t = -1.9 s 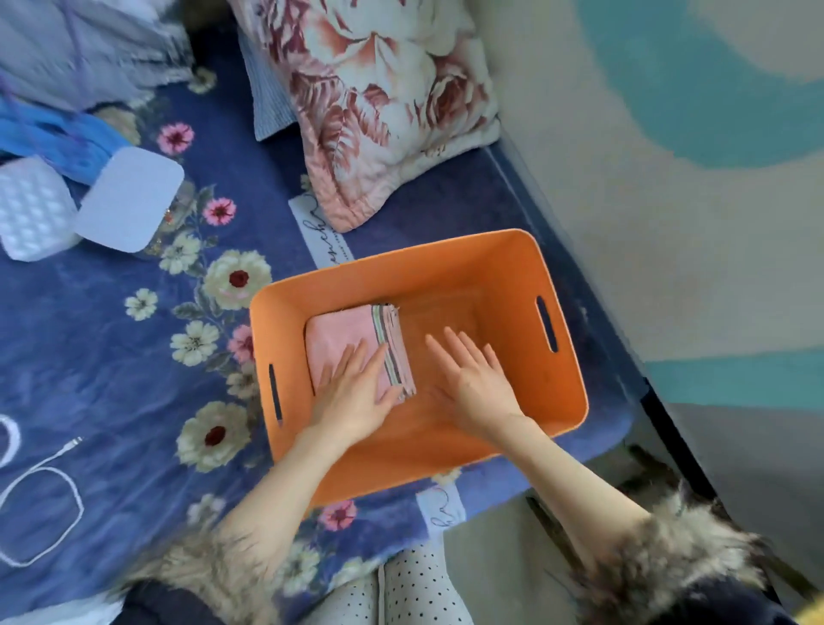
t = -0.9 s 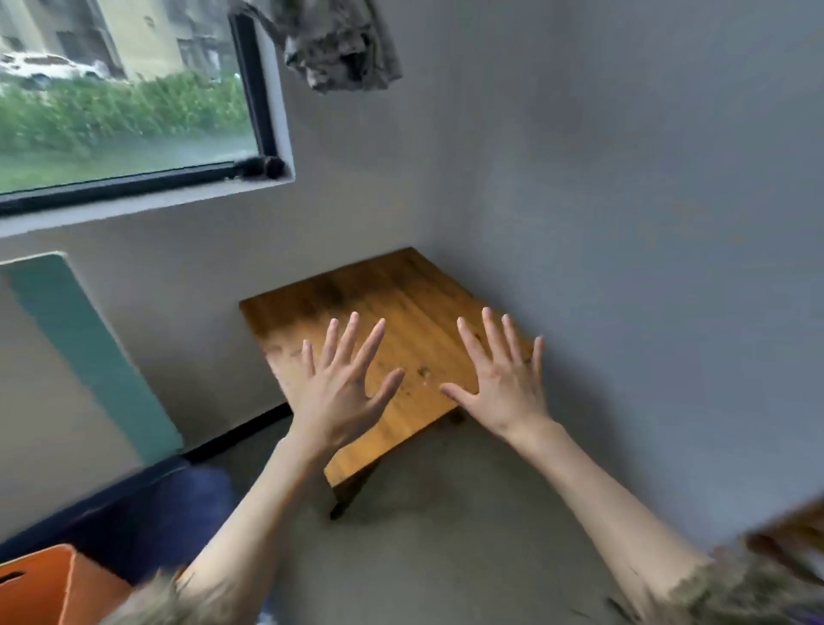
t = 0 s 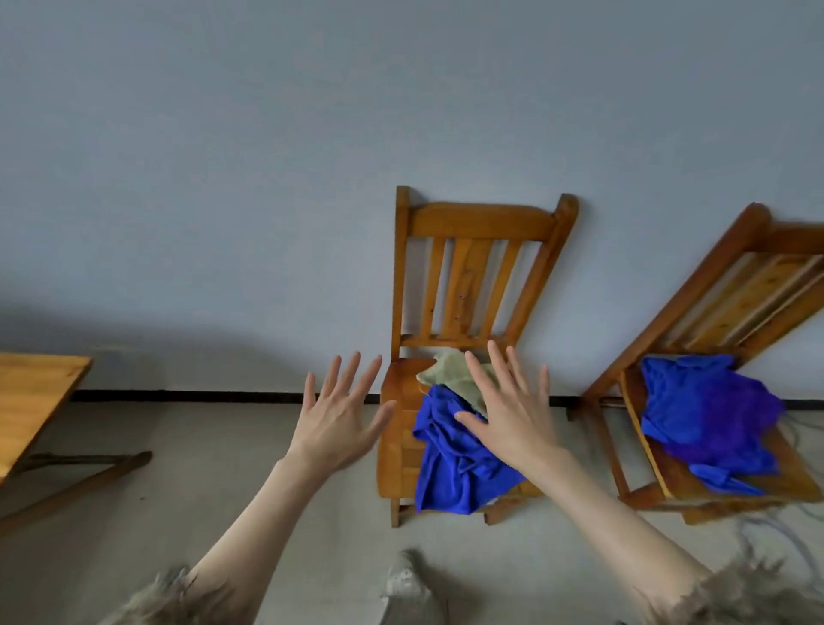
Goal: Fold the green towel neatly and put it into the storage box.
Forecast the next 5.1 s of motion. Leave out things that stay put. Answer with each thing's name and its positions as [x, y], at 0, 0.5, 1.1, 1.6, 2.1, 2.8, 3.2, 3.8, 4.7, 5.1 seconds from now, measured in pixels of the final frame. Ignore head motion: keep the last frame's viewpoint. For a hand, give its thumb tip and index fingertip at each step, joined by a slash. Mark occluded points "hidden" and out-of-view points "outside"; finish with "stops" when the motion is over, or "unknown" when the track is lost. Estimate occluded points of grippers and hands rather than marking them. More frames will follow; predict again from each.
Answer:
green striped towel: [458, 375] [458, 375] [470, 388] [478, 361] [491, 297] [318, 283] outside outside outside outside
left hand: [397, 400]/[378, 347] [445, 400]/[440, 371] [466, 429]/[462, 417] [497, 395]/[488, 388] [490, 240]/[494, 241] [219, 179]/[236, 178] outside outside outside outside
right hand: [454, 404]/[471, 342] [501, 386]/[504, 359] [501, 409]/[503, 412] [500, 353]/[502, 352] [513, 244]/[509, 248] [300, 140]/[300, 138] outside outside outside outside

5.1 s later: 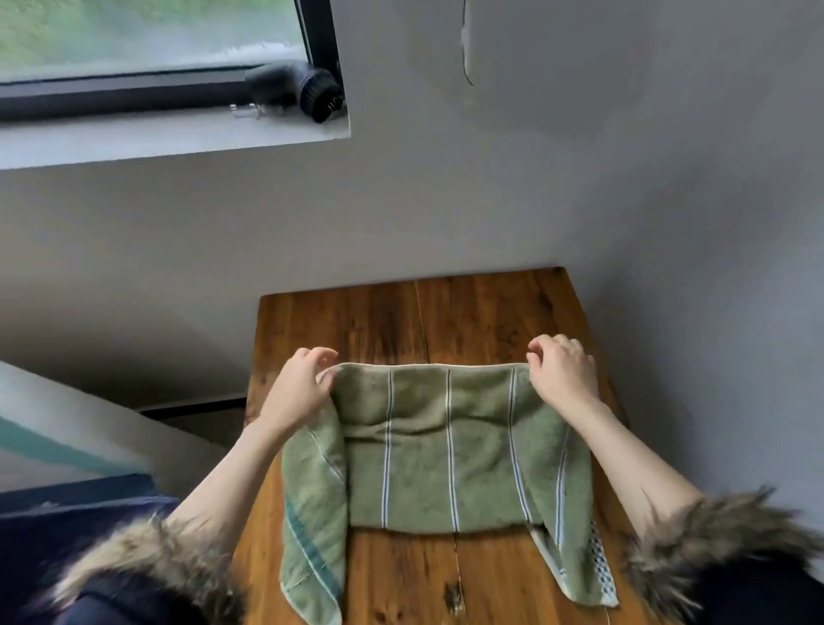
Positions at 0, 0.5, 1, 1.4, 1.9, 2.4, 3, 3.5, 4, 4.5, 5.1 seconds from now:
green striped towel: [438, 451] [443, 444] [438, 455] [422, 477] [413, 475] [394, 471] [404, 469] [408, 472] [417, 468] [420, 479] [418, 472]
left hand: [332, 368]/[335, 357] [310, 473]/[304, 441] [278, 455]/[279, 439] [259, 453]/[259, 428] [289, 503]/[278, 441] [328, 589]/[314, 525] [326, 559]/[296, 492] [345, 578]/[329, 505] [394, 575]/[386, 511] [415, 572]/[404, 507] [472, 535]/[463, 484]
right hand: [535, 348]/[534, 343] [399, 461]/[408, 425] [380, 503]/[400, 450] [384, 500]/[403, 455] [330, 522]/[349, 454] [369, 569]/[378, 542] [383, 535]/[391, 494] [418, 567]/[419, 554] [445, 552]/[446, 520] [486, 552]/[484, 528] [545, 475]/[540, 445]

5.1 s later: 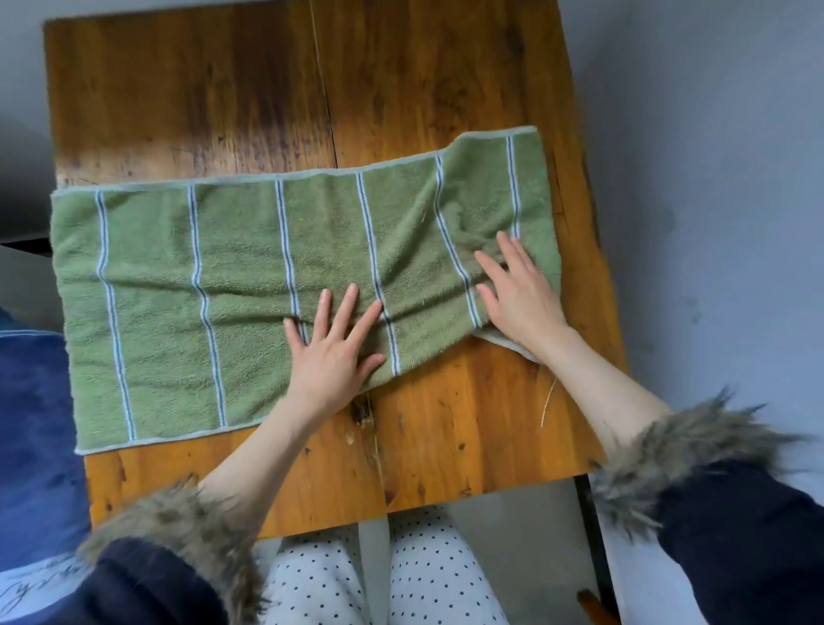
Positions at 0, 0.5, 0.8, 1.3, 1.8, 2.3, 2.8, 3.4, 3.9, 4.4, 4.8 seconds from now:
green striped towel: [315, 286] [320, 290] [329, 288] [332, 294] [325, 292] [335, 293] [337, 288] [341, 293] stops
left hand: [384, 352]/[377, 298] [413, 353]/[410, 313] [406, 343]/[403, 304] [428, 380]/[420, 348] [446, 317]/[441, 265] [446, 316]/[439, 266] [448, 317]/[439, 266] [450, 316]/[440, 266] [480, 273]/[471, 225] stops
right hand: [481, 284]/[480, 250] [498, 371]/[499, 343] [550, 374]/[550, 373] [498, 384]/[505, 354] [576, 292]/[579, 279] [566, 326]/[564, 310] [584, 327]/[585, 328] [624, 316]/[626, 321] [606, 201]/[608, 189] [601, 173]/[596, 209] [607, 212]/[608, 210]

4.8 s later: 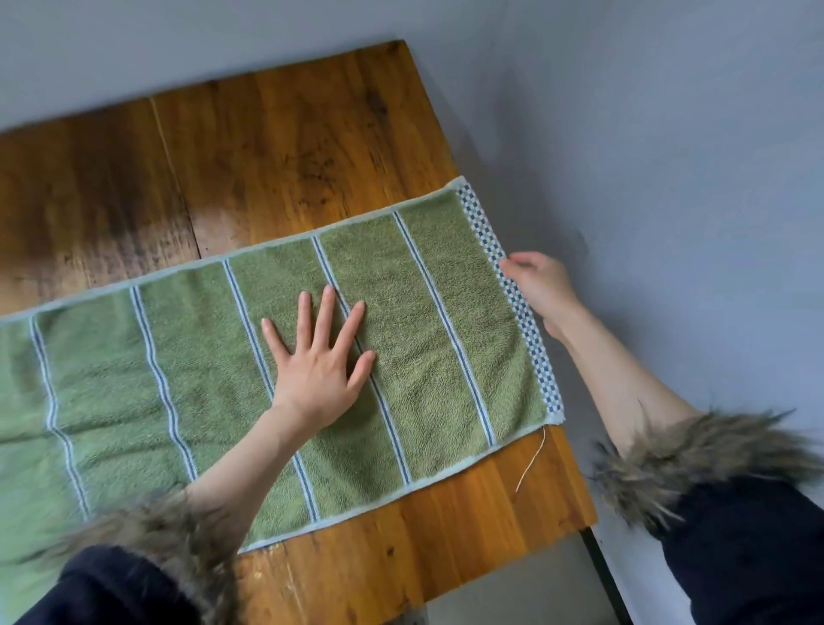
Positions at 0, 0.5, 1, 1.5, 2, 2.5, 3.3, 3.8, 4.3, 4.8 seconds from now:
green striped towel: [216, 407] [229, 402] [210, 417] [195, 421] [195, 419] [106, 460] [121, 454] [152, 468] [230, 520] [240, 508]
left hand: [373, 349]/[358, 299] [433, 380]/[419, 324] [417, 369]/[431, 357] [336, 406]/[338, 418] [319, 412]/[327, 424] [168, 510]/[170, 532] outside outside [69, 441]/[66, 409] [27, 446]/[28, 443]
right hand: [498, 258]/[504, 252] [545, 320]/[548, 329] [480, 310]/[493, 320] [389, 247]/[397, 276] [349, 227]/[374, 226] [202, 230]/[224, 243] [47, 389]/[69, 345] [136, 401]/[164, 359] [305, 460]/[321, 458] [270, 339]/[275, 305]

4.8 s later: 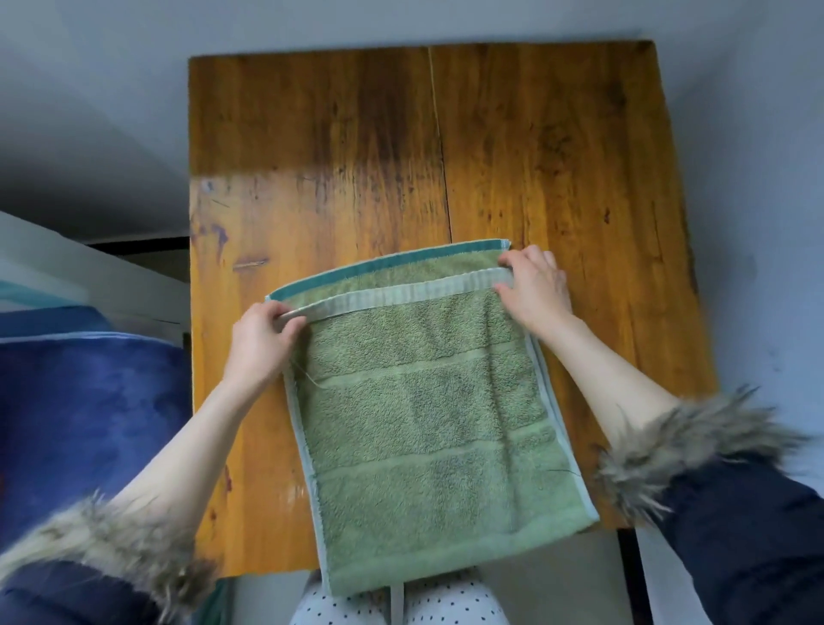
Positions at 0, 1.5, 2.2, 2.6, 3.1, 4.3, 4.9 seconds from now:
green striped towel: [425, 415] [422, 406] hidden hidden [258, 31] outside [392, 368]
left hand: [300, 314]/[293, 312] [273, 287]/[272, 293] unknown
right hand: [496, 280]/[501, 252] [504, 228]/[509, 236] unknown

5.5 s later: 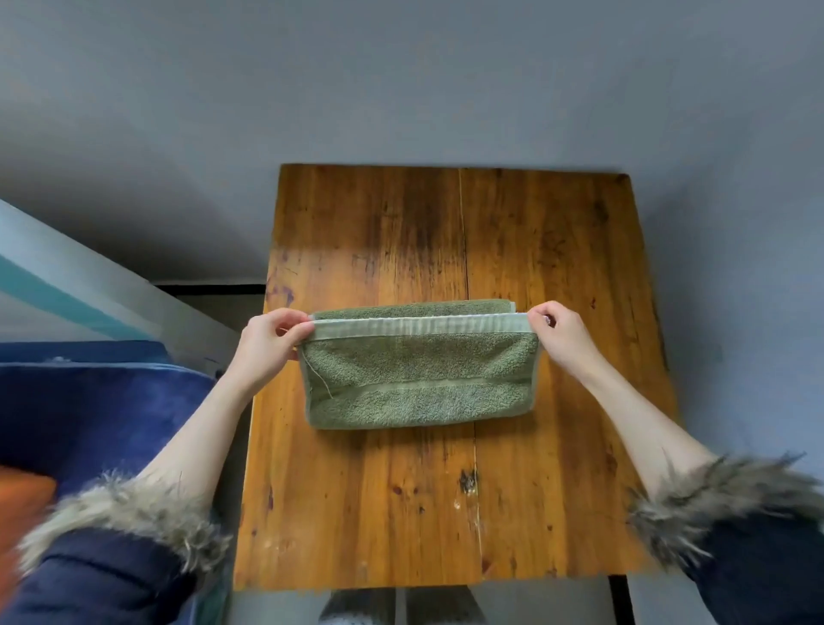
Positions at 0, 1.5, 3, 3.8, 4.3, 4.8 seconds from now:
green striped towel: [421, 367] [417, 364] [415, 362] [402, 351] [450, 348] [446, 352]
left hand: [311, 322]/[314, 325] [313, 391]/[314, 401] [331, 350]/[322, 323] [301, 322]/[300, 331] [440, 315]/[432, 323] [459, 348]/[460, 343]
right hand: [531, 312]/[522, 316] [519, 371]/[516, 382] [415, 364]/[426, 331] [388, 358]/[406, 326] [490, 374]/[479, 367] [487, 366]/[482, 368]

